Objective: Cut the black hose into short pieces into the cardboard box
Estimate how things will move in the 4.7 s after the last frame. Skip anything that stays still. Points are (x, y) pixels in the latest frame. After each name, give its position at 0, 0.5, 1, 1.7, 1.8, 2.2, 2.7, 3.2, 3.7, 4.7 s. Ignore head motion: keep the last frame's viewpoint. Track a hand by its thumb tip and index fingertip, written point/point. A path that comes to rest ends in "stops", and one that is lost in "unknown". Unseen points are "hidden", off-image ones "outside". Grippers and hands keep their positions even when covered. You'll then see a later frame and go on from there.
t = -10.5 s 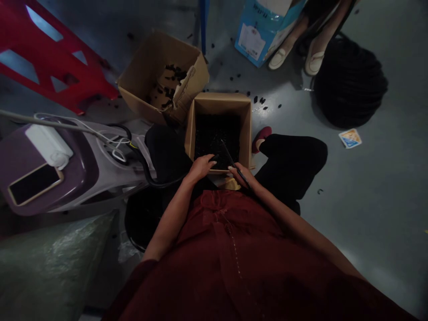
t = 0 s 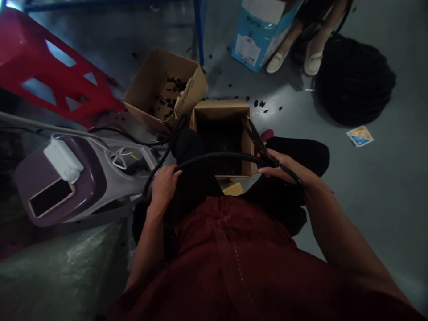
black scissors: (265, 154) (247, 162) (254, 154) (251, 157) (251, 157) (254, 152) (234, 174) (234, 172) stops
long black hose: (197, 160) (215, 171) (219, 176) (214, 170) (213, 171) (217, 162) (211, 159) (217, 164) (222, 166) (216, 164)
left hand: (179, 170)/(179, 167) (212, 179)/(209, 162) (213, 181)/(216, 173) (208, 175)/(210, 169) (210, 176)/(212, 169) (216, 164)/(219, 164) (211, 161)/(212, 155) (218, 164)/(221, 160) (223, 166)/(225, 161) (215, 164)/(218, 163)
right hand: (258, 171)/(257, 161) (242, 176)/(240, 168) (246, 167)/(247, 160) (242, 172)/(244, 160) (241, 172)/(243, 160) (240, 164)/(243, 154) (228, 184)/(233, 175) (226, 182)/(233, 170) (230, 177)/(232, 176) (231, 171)/(232, 176)

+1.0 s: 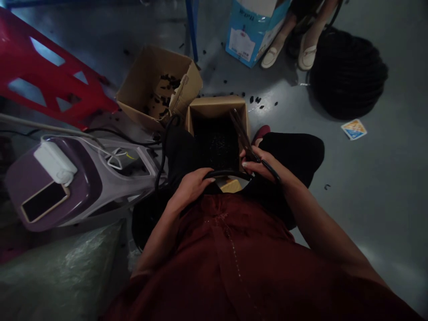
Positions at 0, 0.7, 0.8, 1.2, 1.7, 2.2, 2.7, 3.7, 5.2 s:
black scissors: (249, 150) (247, 153) (247, 153) (250, 149) (231, 172) (231, 170) (232, 169) (233, 168) (228, 171)
long black hose: (215, 174) (210, 168) (210, 169) (213, 160) (208, 157) (213, 161) (219, 164) (213, 161) (214, 164)
left hand: (210, 178)/(212, 171) (205, 173)/(207, 167) (207, 174)/(208, 167) (212, 162)/(215, 161) (207, 159)/(208, 153) (215, 162)/(217, 157) (220, 163)/(222, 158) (212, 162)/(214, 161) (216, 166)/(217, 163)
right hand: (242, 164)/(242, 156) (238, 169)/(240, 156) (238, 169)/(239, 157) (236, 160)/(239, 151) (225, 181)/(230, 172) (223, 179)/(230, 167) (227, 174)/(229, 173) (228, 169)/(229, 173) (225, 175)/(227, 175)

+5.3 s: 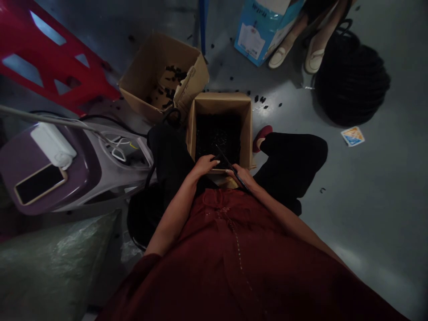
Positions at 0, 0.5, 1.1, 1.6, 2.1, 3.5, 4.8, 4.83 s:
black scissors: (231, 167) (230, 168) (231, 166) (229, 168) (229, 168) (233, 157) (228, 167) (228, 168)
right hand: (227, 170)/(229, 172) (225, 172)/(229, 173) (227, 170)/(227, 171) (223, 173)/(225, 173) (224, 172)/(226, 172) (222, 160)/(227, 156) (220, 175)/(224, 168) (221, 174)/(224, 168)

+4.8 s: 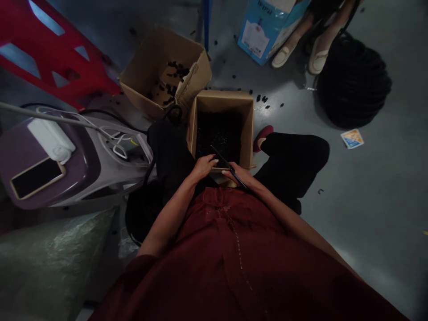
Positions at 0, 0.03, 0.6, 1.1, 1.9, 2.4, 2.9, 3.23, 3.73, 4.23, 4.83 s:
black scissors: (229, 166) (229, 166) (229, 168) (233, 156) (240, 154) (234, 166) (233, 165) (233, 165) (230, 168) (233, 161) (229, 165)
left hand: (217, 160)/(219, 157) (217, 160)/(220, 157) (217, 161)/(219, 162) (218, 165)/(215, 152) (212, 156)/(213, 161) (214, 157)/(214, 161) (217, 158)/(213, 165) (215, 158)/(213, 165) (213, 160)/(211, 166) (212, 155)/(210, 161) (214, 156)/(213, 162)
right hand: (222, 173)/(225, 166) (222, 172)/(225, 167) (224, 172)/(228, 174) (223, 159)/(228, 158) (230, 160)/(235, 159) (226, 172)/(230, 168) (228, 167)/(228, 167) (228, 169)/(231, 171) (224, 172)/(229, 173) (228, 164)/(230, 168) (223, 169)/(226, 170)

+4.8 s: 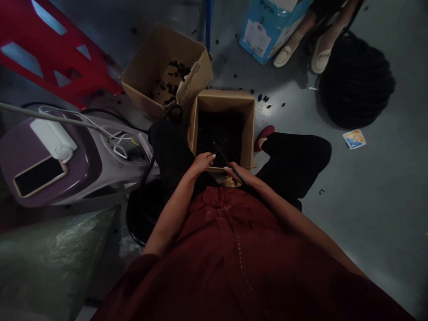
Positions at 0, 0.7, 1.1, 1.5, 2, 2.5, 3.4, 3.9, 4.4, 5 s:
black scissors: (229, 165) (230, 166) (230, 168) (234, 162) (233, 164) (228, 166) (228, 169) (232, 158) (238, 148) (240, 149)
long black hose: (215, 154) (216, 157) (216, 159) (216, 160) (212, 151) (213, 155) (215, 159) (219, 160) (220, 162) (216, 153)
left hand: (215, 155)/(213, 162) (217, 158)/(214, 165) (216, 160)/(214, 166) (215, 161)/(215, 165) (211, 155)/(212, 153) (214, 157)/(215, 157) (216, 161)/(216, 164) (218, 161)/(216, 154) (216, 163)/(220, 165) (215, 156)/(216, 159)
right hand: (224, 168)/(226, 170) (226, 170)/(228, 171) (225, 172)/(229, 173) (228, 164)/(230, 167) (225, 170)/(229, 170) (220, 171)/(225, 171) (223, 174)/(227, 175) (224, 159)/(229, 162) (227, 153)/(232, 148) (230, 153)/(234, 153)

